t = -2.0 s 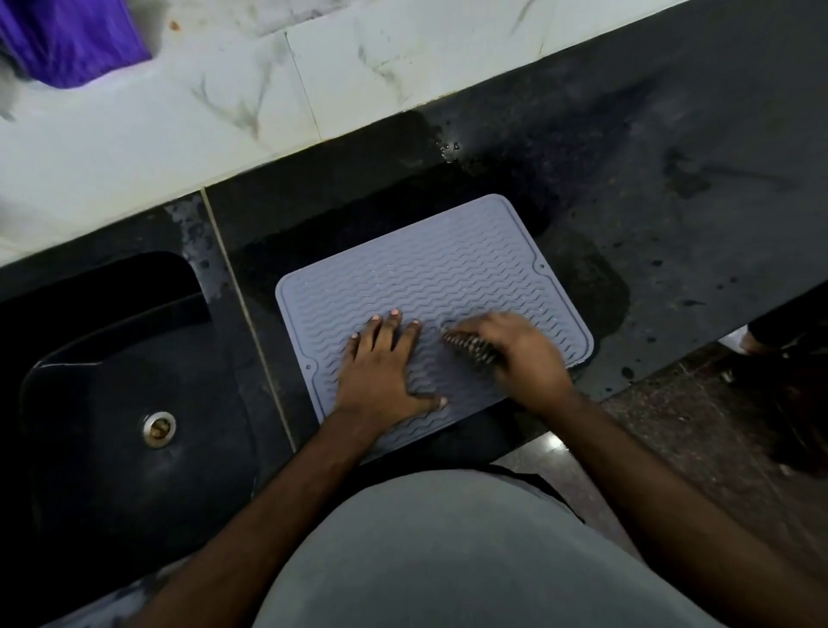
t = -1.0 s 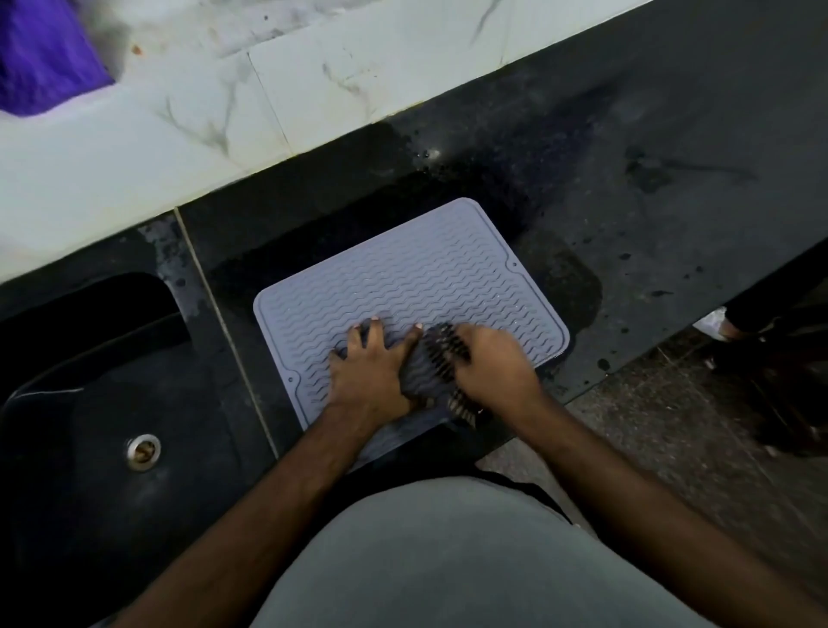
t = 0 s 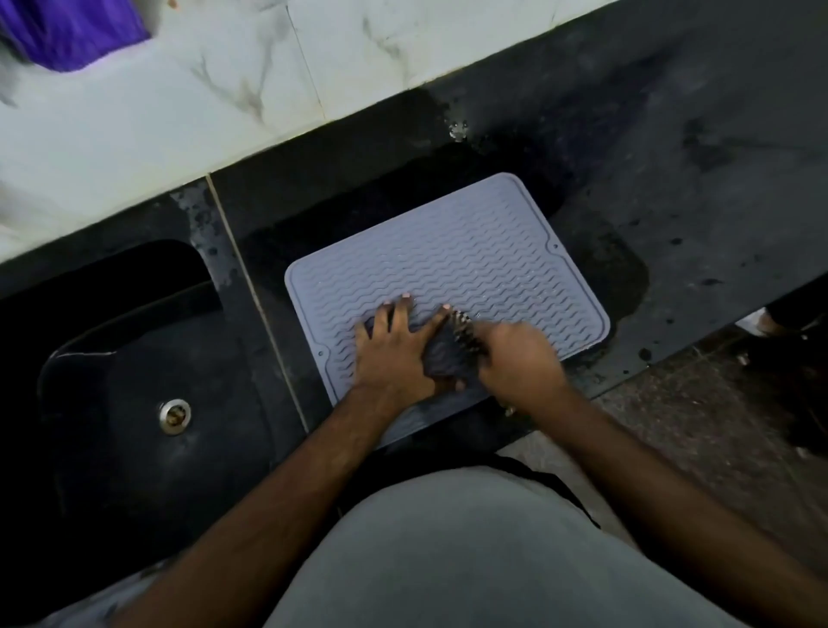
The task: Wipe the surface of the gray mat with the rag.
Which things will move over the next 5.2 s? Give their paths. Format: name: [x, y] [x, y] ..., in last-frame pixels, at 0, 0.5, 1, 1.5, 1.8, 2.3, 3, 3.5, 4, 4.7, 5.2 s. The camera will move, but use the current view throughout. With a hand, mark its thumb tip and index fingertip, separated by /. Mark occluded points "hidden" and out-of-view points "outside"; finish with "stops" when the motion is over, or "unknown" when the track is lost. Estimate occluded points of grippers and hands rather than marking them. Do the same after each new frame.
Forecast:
black and white checkered rag: [471, 339] [514, 302] [431, 347] [424, 352] [409, 396] [366, 407] [375, 396] [450, 358] [488, 346] [574, 353] [509, 317]
left hand: [462, 382]/[444, 302] [427, 411]/[394, 329] [426, 413]/[392, 326] [415, 413]/[384, 336] [399, 427]/[360, 341] [369, 442]/[325, 356] [367, 450]/[319, 355] [415, 426]/[342, 333] [441, 435]/[377, 329] [441, 430]/[383, 329] [404, 417]/[378, 337]
right hand: [479, 354]/[473, 337] [525, 329]/[522, 311] [446, 379]/[444, 356] [428, 374]/[430, 344] [405, 389]/[402, 374] [387, 433]/[366, 409] [396, 404]/[377, 426] [471, 378]/[453, 389] [503, 373]/[483, 385] [580, 350]/[558, 333] [519, 341]/[519, 320]

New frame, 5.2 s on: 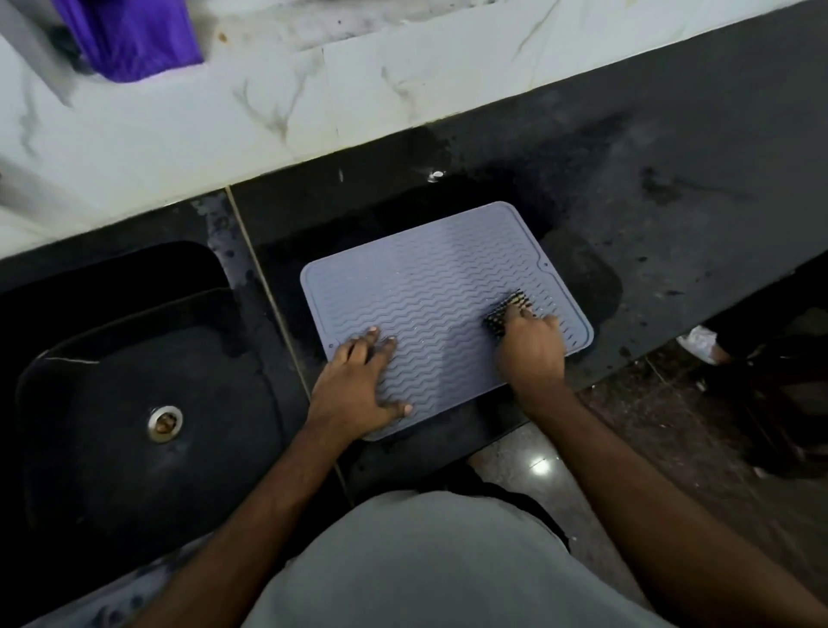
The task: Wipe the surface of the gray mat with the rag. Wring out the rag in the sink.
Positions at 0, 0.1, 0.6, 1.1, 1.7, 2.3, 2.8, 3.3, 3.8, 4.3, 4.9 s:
black and white checkered rag: [508, 315] [469, 331] [379, 346] [361, 417] [380, 424] [524, 300] [558, 293] [514, 356] [412, 364] [261, 430] [288, 436]
left hand: [417, 402]/[390, 331] [416, 404]/[391, 332] [358, 440]/[334, 352] [356, 441]/[330, 351] [377, 438]/[328, 351] [471, 362]/[443, 302] [508, 353]/[476, 292] [504, 364]/[479, 295] [412, 334]/[402, 336] [211, 346]/[249, 385] [280, 411]/[251, 320]
right hand: [518, 335]/[517, 319] [475, 353]/[480, 332] [405, 368]/[389, 335] [377, 415]/[346, 410] [384, 428]/[370, 426] [551, 312]/[525, 281] [569, 304]/[553, 290] [531, 368]/[522, 362] [422, 363]/[405, 342] [284, 413]/[266, 396] [232, 400]/[231, 385]

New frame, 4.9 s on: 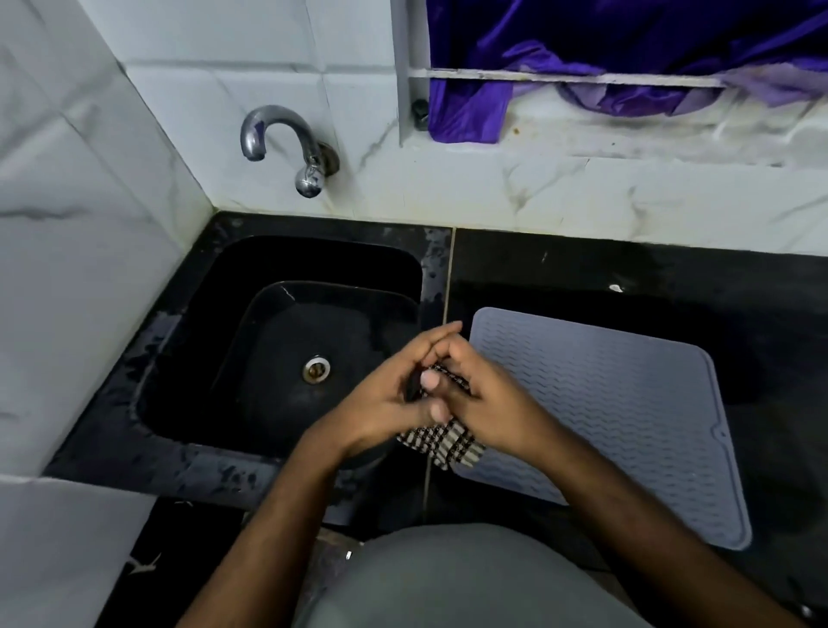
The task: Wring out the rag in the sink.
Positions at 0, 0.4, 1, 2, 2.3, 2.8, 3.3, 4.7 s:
black and white checkered rag: [441, 425] [449, 424] [389, 373] [387, 372] [375, 386] [361, 387] [343, 360] [365, 377]
left hand: [461, 400]/[453, 329] [463, 475]/[459, 394] [423, 382]/[419, 381] [364, 370]/[377, 326] [366, 378]/[374, 362] [375, 403]/[381, 387] [332, 342]/[337, 299] [375, 400]/[349, 378]
right hand: [421, 375]/[421, 365] [420, 376]/[434, 370] [399, 395]/[389, 318] [385, 399]/[401, 402] [357, 411]/[372, 412] [383, 373]/[342, 326] [334, 369]/[352, 355] [378, 368]/[370, 356]

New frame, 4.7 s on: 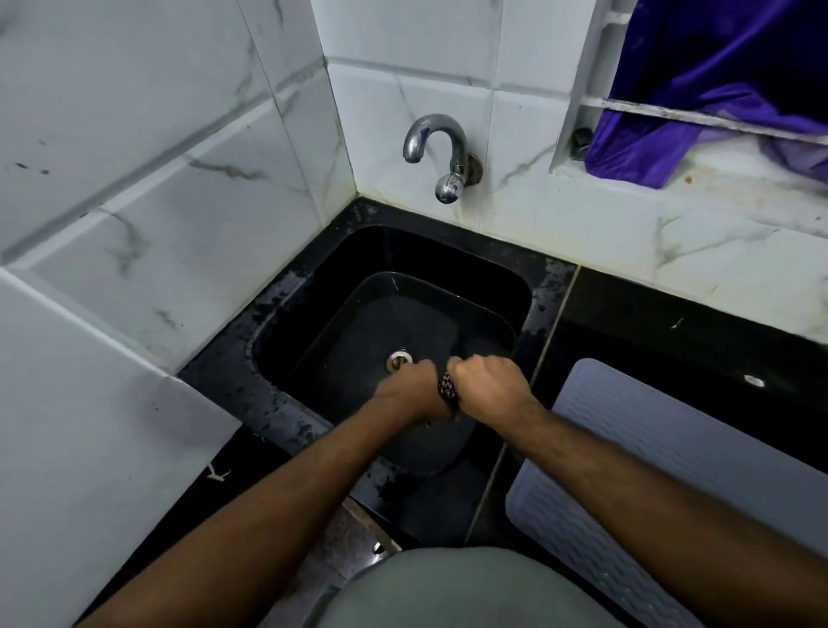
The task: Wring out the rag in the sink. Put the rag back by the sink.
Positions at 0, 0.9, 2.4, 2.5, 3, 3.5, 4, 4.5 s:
black and white checkered rag: [448, 388] [444, 372] [481, 398] [487, 401] [496, 405] [495, 444] stops
left hand: [451, 414]/[432, 384] [440, 386]/[436, 345] [482, 407]/[491, 415] [488, 402]/[490, 412] [488, 401]/[477, 400] [481, 446]/[486, 416] [490, 461]/[490, 408] [510, 456]/[500, 417]
right hand: [462, 385]/[458, 370] [435, 394]/[452, 369] [472, 390]/[490, 371] [479, 389]/[498, 374] [506, 375]/[529, 362] [506, 432]/[511, 410] [507, 443]/[499, 423] [506, 456]/[508, 421]

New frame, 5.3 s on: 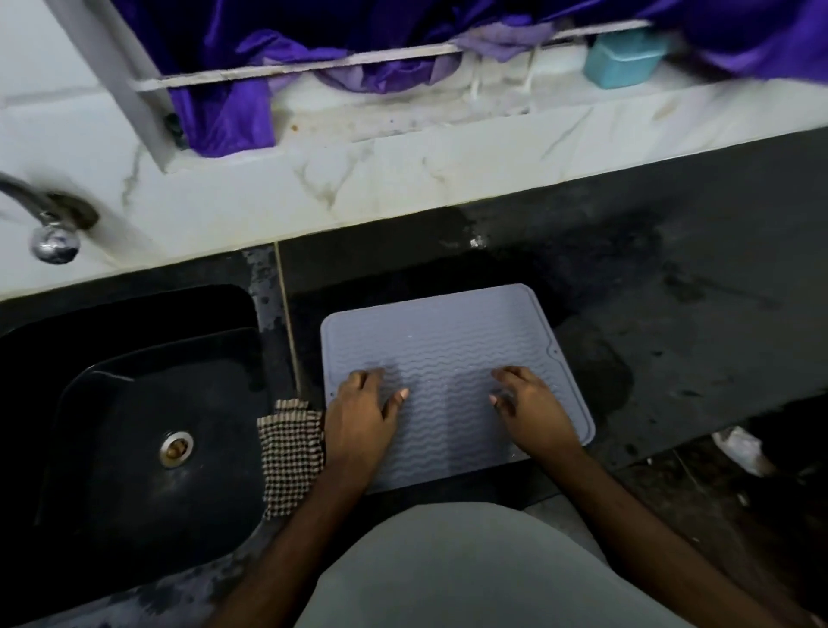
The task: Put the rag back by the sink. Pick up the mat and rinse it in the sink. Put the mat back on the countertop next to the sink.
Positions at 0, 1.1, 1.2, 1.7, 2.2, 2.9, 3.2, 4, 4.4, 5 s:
gray ribbed silicone mat: [445, 379] [463, 386] [462, 381] [441, 340] [404, 282] [388, 271] stops
left hand: [400, 389]/[379, 372] [358, 345]/[363, 359] [355, 344]/[362, 355] [318, 326]/[323, 325] [292, 277]/[300, 275] [293, 268]/[279, 273] [314, 278]/[286, 262] [331, 295]/[313, 273] [328, 297]/[308, 282] [355, 335]/[318, 303]
right hand: [496, 400]/[496, 375] [534, 340]/[546, 351] [535, 329]/[547, 344] [516, 286]/[508, 282] [477, 236]/[469, 235] [458, 235]/[459, 233] [456, 252]/[463, 222] [393, 300]/[395, 273] [395, 298]/[395, 271] [401, 308]/[404, 284]

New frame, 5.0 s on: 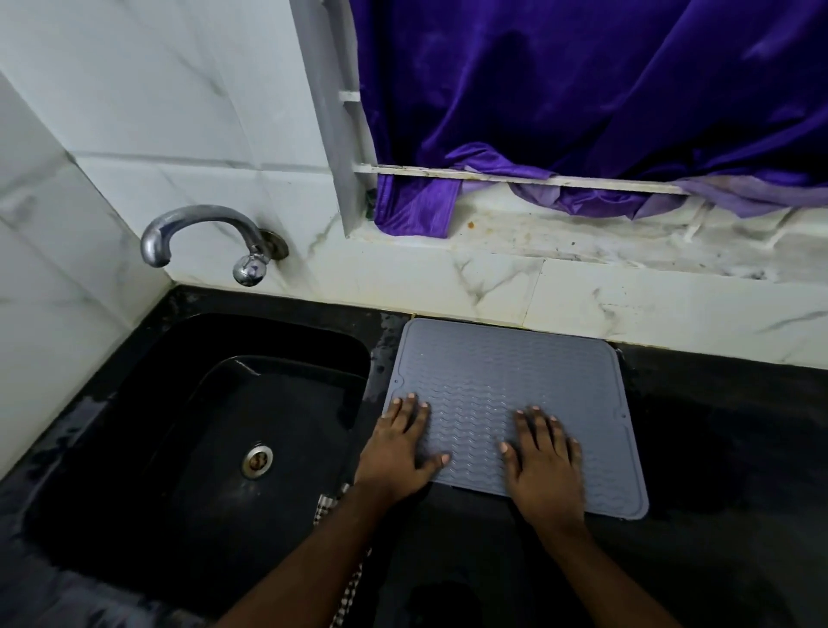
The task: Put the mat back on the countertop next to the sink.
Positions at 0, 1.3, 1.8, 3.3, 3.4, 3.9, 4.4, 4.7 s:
left hand: [446, 453]/[424, 398] [457, 448]/[439, 394] [445, 443]/[428, 409] [391, 473]/[403, 457] [392, 475]/[404, 457] [387, 470]/[404, 449] [387, 470]/[404, 447] [386, 472]/[402, 456]
right hand: [507, 444]/[521, 415] [511, 442]/[530, 405] [507, 449]/[518, 415] [508, 507]/[497, 476] [508, 509]/[496, 480] [503, 518]/[487, 486] [504, 516]/[486, 483] [499, 512]/[479, 475]

